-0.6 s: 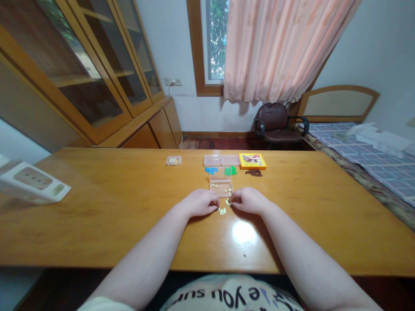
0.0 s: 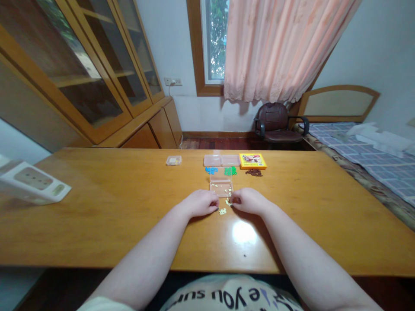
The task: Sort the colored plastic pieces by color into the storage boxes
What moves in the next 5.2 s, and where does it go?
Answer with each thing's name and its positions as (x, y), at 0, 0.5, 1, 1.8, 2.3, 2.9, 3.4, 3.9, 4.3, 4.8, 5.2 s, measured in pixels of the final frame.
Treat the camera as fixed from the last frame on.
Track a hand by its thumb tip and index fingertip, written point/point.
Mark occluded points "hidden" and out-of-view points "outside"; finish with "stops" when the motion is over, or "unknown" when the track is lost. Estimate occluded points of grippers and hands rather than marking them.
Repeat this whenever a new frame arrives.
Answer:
left hand: (216, 207)/(217, 209) (215, 193)/(217, 194) (218, 200)/(220, 201) (219, 205)/(226, 205) (217, 206)/(216, 207) (215, 207)/(215, 207) (215, 207)/(215, 208) (215, 207)/(215, 208) (216, 208)/(215, 208) (216, 206)/(215, 204) (216, 205)/(215, 204)
right hand: (235, 204)/(232, 205) (232, 203)/(231, 204) (233, 193)/(231, 191) (235, 202)/(229, 203) (233, 202)/(231, 203) (232, 202)/(232, 204) (234, 199)/(234, 200) (244, 200)/(246, 199) (244, 199)/(245, 201) (245, 196)/(245, 197) (243, 198)/(242, 197)

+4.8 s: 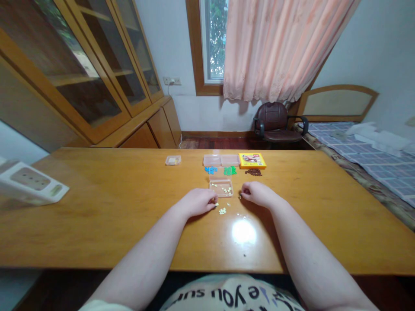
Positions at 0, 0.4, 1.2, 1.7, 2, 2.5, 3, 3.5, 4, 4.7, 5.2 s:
left hand: (215, 205)/(215, 204) (215, 205)/(215, 204) (216, 202)/(214, 202) (211, 189)/(212, 187) (216, 205)/(218, 204) (217, 210)/(220, 210) (216, 209)/(217, 211) (216, 205)/(216, 206) (214, 195)/(216, 195) (220, 209)/(224, 209) (218, 207)/(219, 209)
right hand: (245, 195)/(244, 196) (243, 197)/(241, 197) (235, 187)/(233, 183) (231, 202)/(228, 202) (232, 205)/(227, 206) (231, 204)/(228, 206) (229, 198)/(229, 199) (229, 197)/(227, 198) (230, 201)/(227, 201) (230, 200)/(230, 203) (229, 203)/(226, 205)

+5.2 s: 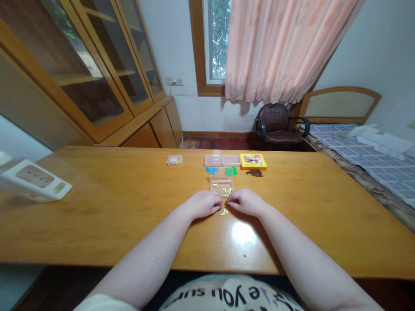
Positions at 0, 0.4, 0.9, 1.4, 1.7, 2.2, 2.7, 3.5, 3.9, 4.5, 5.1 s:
left hand: (219, 207)/(220, 209) (216, 194)/(217, 195) (221, 212)/(222, 209) (222, 213)/(222, 210) (221, 209)/(222, 210) (221, 206)/(221, 205) (217, 188)/(219, 184) (220, 202)/(221, 201) (224, 211)/(225, 210) (224, 211)/(225, 210) (222, 207)/(221, 208)
right hand: (230, 204)/(226, 205) (230, 208)/(222, 211) (231, 203)/(227, 205) (232, 202)/(231, 203) (233, 202)/(232, 204) (231, 197)/(229, 196) (230, 208)/(225, 206) (230, 209)/(227, 209) stops

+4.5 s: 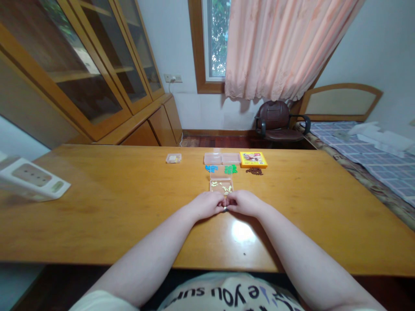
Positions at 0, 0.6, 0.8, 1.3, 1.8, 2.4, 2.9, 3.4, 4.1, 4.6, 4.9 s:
pale yellow plastic pieces: (225, 208) (225, 208) (225, 207) (224, 206) (225, 206) (225, 189) (224, 189) (226, 187) hidden hidden hidden
left hand: (224, 209)/(224, 208) (222, 205)/(221, 206) (220, 203)/(218, 205) (224, 208)/(223, 208) (224, 208)/(224, 208) (212, 182)/(212, 176) (216, 194)/(209, 164) (216, 190)/(219, 178) (221, 200)/(223, 187) stops
right hand: (228, 208)/(228, 207) (229, 209)/(227, 208) (229, 207)/(226, 209) (228, 206)/(228, 208) (229, 207)/(228, 208) (234, 185)/(232, 180) (229, 195)/(237, 166) (231, 190)/(229, 176) (228, 197)/(226, 190) stops

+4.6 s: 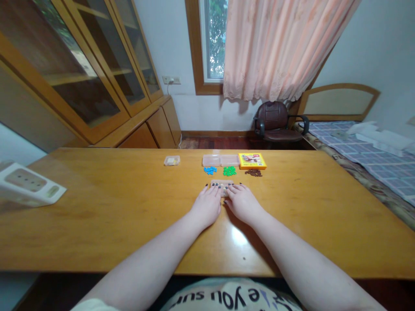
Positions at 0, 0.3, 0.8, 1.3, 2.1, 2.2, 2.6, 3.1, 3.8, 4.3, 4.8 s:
clear plastic storage box: (222, 187) (222, 187) (215, 186) (191, 168) (190, 160) stops
clear plastic storage box: (211, 161) (211, 161) (211, 161) (211, 161) (211, 161) (212, 160) (211, 162) (212, 177) (216, 189) (214, 190) (218, 186)
pile of blue plastic pieces: (210, 171) (210, 171) (210, 171) (210, 171) (210, 171) (215, 169) (215, 171) (216, 187) (215, 201) stops
pale yellow plastic pieces: hidden hidden hidden (195, 169) (190, 161) stops
left hand: (219, 203)/(222, 189) (219, 203)/(222, 190) (218, 202)/(217, 190) (201, 181)/(192, 169) (211, 170)/(212, 158) (214, 170)/(216, 160) (214, 173)/(214, 163) (217, 192)/(216, 177) (216, 201)/(215, 184) (202, 202)/(198, 183) (217, 215)/(203, 194)
right hand: (226, 200)/(225, 192) (226, 201)/(225, 193) (223, 202)/(218, 193) (224, 200)/(222, 193) (225, 201)/(221, 191) (225, 201)/(221, 191) (225, 201)/(220, 191) (229, 193)/(224, 188) (228, 195)/(223, 184) (225, 199)/(220, 186) (227, 196)/(223, 182)

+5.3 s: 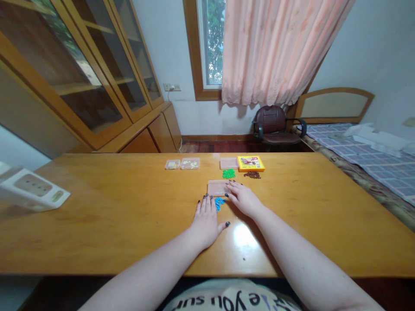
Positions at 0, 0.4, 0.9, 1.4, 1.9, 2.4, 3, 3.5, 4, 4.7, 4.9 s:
left hand: (226, 221)/(214, 198) (231, 221)/(224, 200) (233, 226)/(230, 203) (214, 200)/(217, 185) (215, 202)/(214, 184) (215, 195)/(212, 179) (221, 201)/(214, 187) (221, 198)/(215, 188) (221, 198)/(214, 186) (223, 203)/(215, 185) (222, 203)/(216, 184)
right hand: (227, 194)/(224, 186) (230, 190)/(227, 184) (228, 191)/(225, 185) (229, 193)/(225, 191) (227, 196)/(225, 192) (224, 201)/(222, 185) (226, 200)/(221, 189) (227, 198)/(223, 194) (227, 199)/(223, 194) (226, 201)/(227, 183) (227, 201)/(226, 185)

